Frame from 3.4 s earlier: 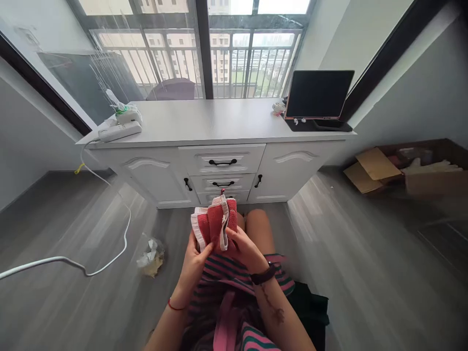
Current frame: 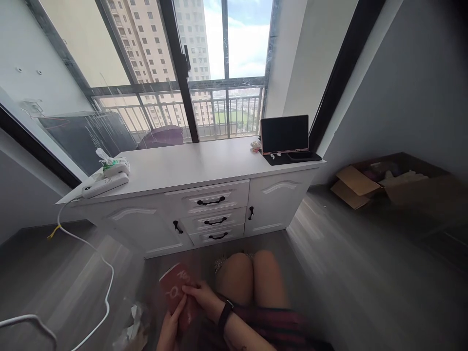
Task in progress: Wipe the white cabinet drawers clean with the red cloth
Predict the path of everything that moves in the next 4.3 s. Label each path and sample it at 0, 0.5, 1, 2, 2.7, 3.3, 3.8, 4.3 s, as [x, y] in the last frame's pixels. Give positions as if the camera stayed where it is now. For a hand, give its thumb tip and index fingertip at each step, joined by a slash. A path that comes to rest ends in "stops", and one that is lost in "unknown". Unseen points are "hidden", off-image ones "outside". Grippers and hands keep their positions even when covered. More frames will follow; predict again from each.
red cloth: [177, 288] [160, 303] [156, 319] [176, 313] [201, 242] [228, 218] [240, 207] hidden
wide white drawer with black handle: [210, 199] [210, 199] [211, 199] [213, 220] [217, 240] stops
left hand: [188, 295]/[184, 293] [168, 306]/[165, 309] [164, 330]/[159, 327] [178, 318]/[174, 311] [199, 249]/[199, 245] unknown
right hand: [182, 288]/[181, 289] [192, 267]/[192, 262] [210, 210]/[207, 203] [213, 233]/[210, 224] [213, 262]/[209, 246] [217, 261]/[211, 247] [214, 261]/[207, 249] [218, 262]/[205, 249]

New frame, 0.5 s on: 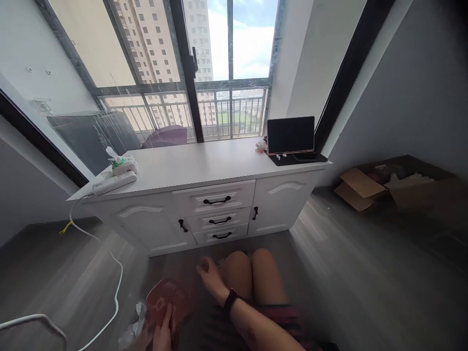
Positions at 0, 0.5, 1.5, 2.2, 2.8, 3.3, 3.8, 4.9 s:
red cloth: [167, 300] [163, 316] [183, 310] [210, 239] [235, 217] [245, 207] hidden hidden
wide white drawer with black handle: [216, 198] [216, 198] [220, 219] [223, 238] stops
left hand: [175, 303]/[172, 306] [171, 327]/[166, 324] [185, 316]/[181, 308] [209, 246]/[208, 243] unknown
right hand: [198, 265]/[198, 260] [216, 209]/[213, 202] [219, 232]/[217, 223] [220, 261]/[216, 245] [224, 259]/[218, 246] [221, 260]/[214, 248] [225, 260]/[212, 248] [224, 260]/[217, 249]

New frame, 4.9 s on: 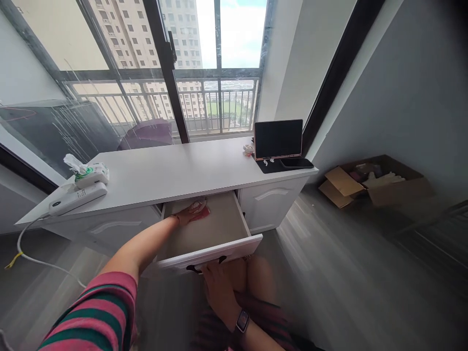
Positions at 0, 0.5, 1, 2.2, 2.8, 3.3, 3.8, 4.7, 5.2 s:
red cloth: hidden hidden [176, 250] [238, 244] [213, 265] [154, 273] [225, 255] hidden hidden
wide white drawer with black handle: [207, 259] [204, 259] [203, 266] [200, 262] [202, 261] [203, 261] [202, 261] [203, 253] [199, 213]
right hand: [208, 281]/[200, 269] [209, 280]/[200, 268] [232, 275]/[225, 261] [263, 239]/[251, 233] [257, 241]/[251, 237] [257, 241]/[252, 237] [257, 241]/[252, 237] [203, 265]/[201, 258] [200, 222]/[199, 220]

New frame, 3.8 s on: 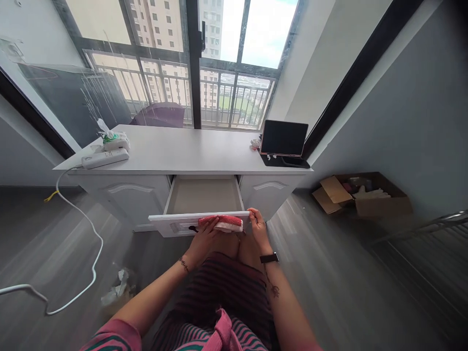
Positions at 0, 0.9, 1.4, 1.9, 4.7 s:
red cloth: [223, 223] hidden hidden [164, 255] [162, 283]
wide white drawer with black handle: [203, 224] [204, 220] [204, 190] [206, 185] [205, 186]
white drawer with black handle: hidden hidden [202, 202] [202, 202] [206, 222]
right hand: [252, 213]/[247, 212] [204, 228]/[202, 223] [204, 196]/[203, 195] [207, 193]/[206, 187] [224, 214]/[224, 211]

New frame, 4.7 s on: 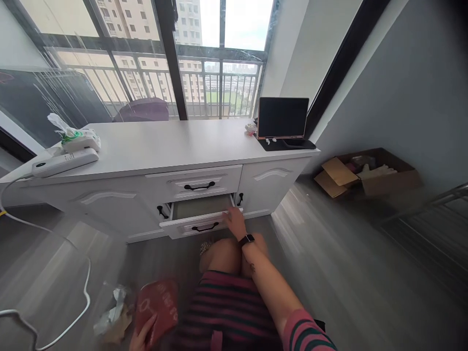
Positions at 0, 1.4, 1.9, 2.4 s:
red cloth: [156, 308] hidden [222, 209] [212, 207]
white drawer with black handle: [204, 225] [210, 243] stops
right hand: [224, 213]/[223, 209] [231, 227]/[234, 234] [237, 235]/[233, 236] [237, 234]/[232, 235]

